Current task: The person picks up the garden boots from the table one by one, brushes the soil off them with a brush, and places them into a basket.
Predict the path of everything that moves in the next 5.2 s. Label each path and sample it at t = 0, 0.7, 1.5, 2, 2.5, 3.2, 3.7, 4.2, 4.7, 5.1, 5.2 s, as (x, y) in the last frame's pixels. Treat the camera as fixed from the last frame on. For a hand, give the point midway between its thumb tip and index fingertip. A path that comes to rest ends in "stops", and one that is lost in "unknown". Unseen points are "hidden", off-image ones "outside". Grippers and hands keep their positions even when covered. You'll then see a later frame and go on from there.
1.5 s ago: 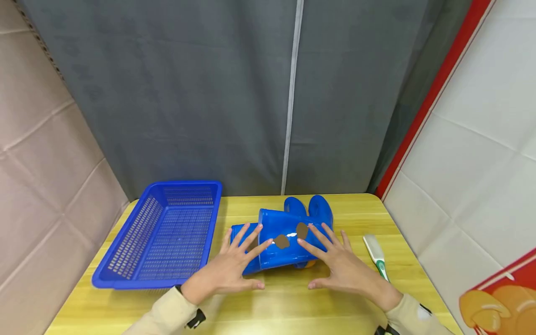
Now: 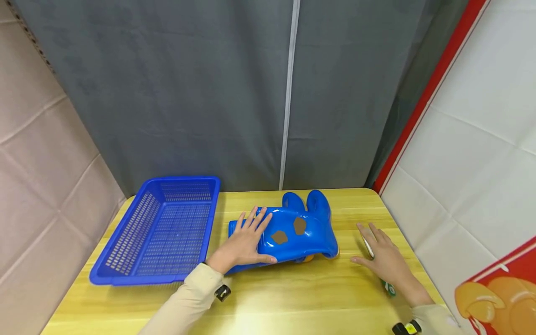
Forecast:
blue rubber garden boot: (296, 230) (296, 230) (296, 230) (297, 230) (299, 228) (300, 226) (314, 222) (318, 227) (318, 223) (314, 236) (313, 236)
right hand: (356, 243) (368, 248) (381, 265) (379, 262) (378, 262) (375, 261) (375, 259) (375, 259) (374, 258) (370, 258) (370, 258)

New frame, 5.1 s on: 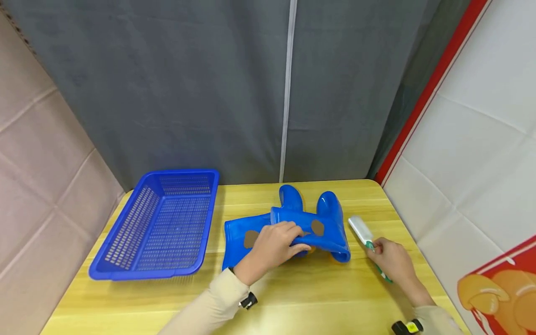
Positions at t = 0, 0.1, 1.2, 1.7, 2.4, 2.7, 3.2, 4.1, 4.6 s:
blue rubber garden boot: (315, 230) (314, 230) (311, 236) stops
white brush with green handle: (368, 243) (368, 243) (358, 236) (345, 240) (349, 234) (346, 235) (330, 237) (333, 249) (325, 243)
left hand: (306, 246) (305, 252) (300, 254) (289, 252) stops
right hand: (372, 251) (372, 252) (363, 245) (350, 248) (355, 240) (350, 238) (333, 244) (335, 258) (326, 250)

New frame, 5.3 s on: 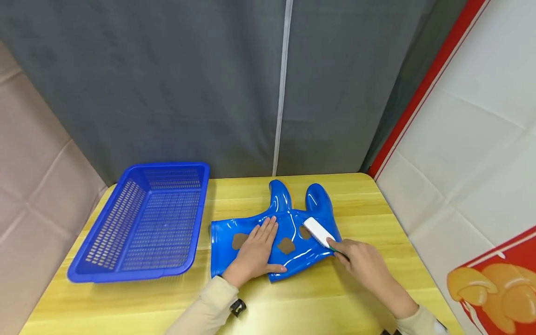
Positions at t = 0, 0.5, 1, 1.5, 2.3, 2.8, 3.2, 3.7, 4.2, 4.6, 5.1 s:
white brush with green handle: (328, 242) (329, 239) (326, 231) (329, 239) (319, 234) (322, 232) (327, 230) (328, 227) (322, 233) (334, 245) (326, 235)
right hand: (332, 251) (331, 248) (329, 240) (334, 244) (323, 242) (326, 238) (332, 237) (332, 234) (326, 240) (340, 252) (333, 245)

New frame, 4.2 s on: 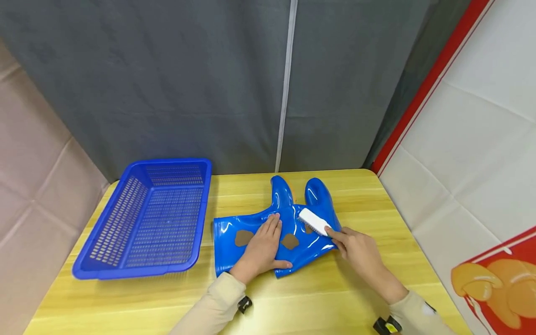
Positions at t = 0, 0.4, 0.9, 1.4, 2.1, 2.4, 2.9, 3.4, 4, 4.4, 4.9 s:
white brush with green handle: (326, 230) (338, 242) (330, 232) (339, 224) (329, 241) (329, 241) (337, 229) (329, 241) (327, 232) (334, 230) (334, 232)
right hand: (330, 237) (344, 249) (337, 242) (344, 231) (332, 249) (332, 249) (342, 236) (332, 250) (331, 240) (338, 237) (339, 240)

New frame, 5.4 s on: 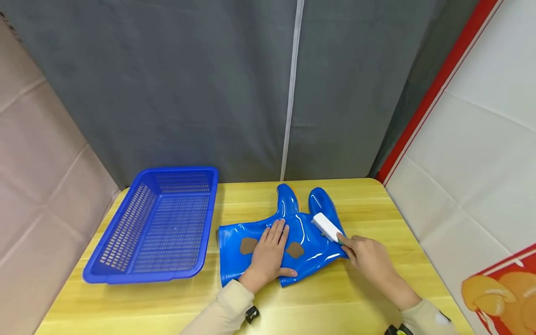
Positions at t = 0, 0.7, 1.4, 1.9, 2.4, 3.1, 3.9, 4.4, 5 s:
white brush with green handle: (338, 236) (342, 243) (337, 240) (341, 241) (322, 259) (333, 269) (347, 281) (343, 241) (341, 243)
right hand: (340, 244) (348, 252) (345, 246) (348, 246) (328, 264) (338, 271) (354, 282) (354, 248) (351, 248)

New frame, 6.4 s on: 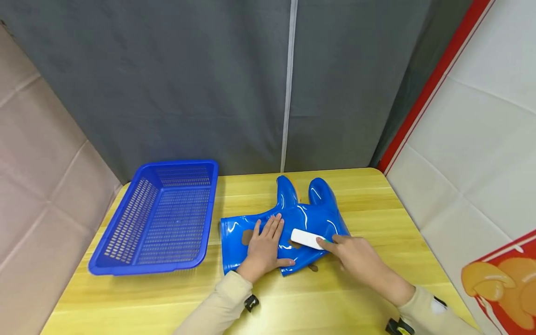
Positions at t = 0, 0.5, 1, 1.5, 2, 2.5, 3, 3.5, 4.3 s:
white brush with green handle: (322, 243) (327, 246) (331, 240) (321, 231) (342, 214) (321, 230) (321, 229) (343, 213) (323, 224)
right hand: (325, 251) (333, 254) (339, 244) (327, 237) (348, 218) (327, 234) (324, 233) (347, 217) (330, 226)

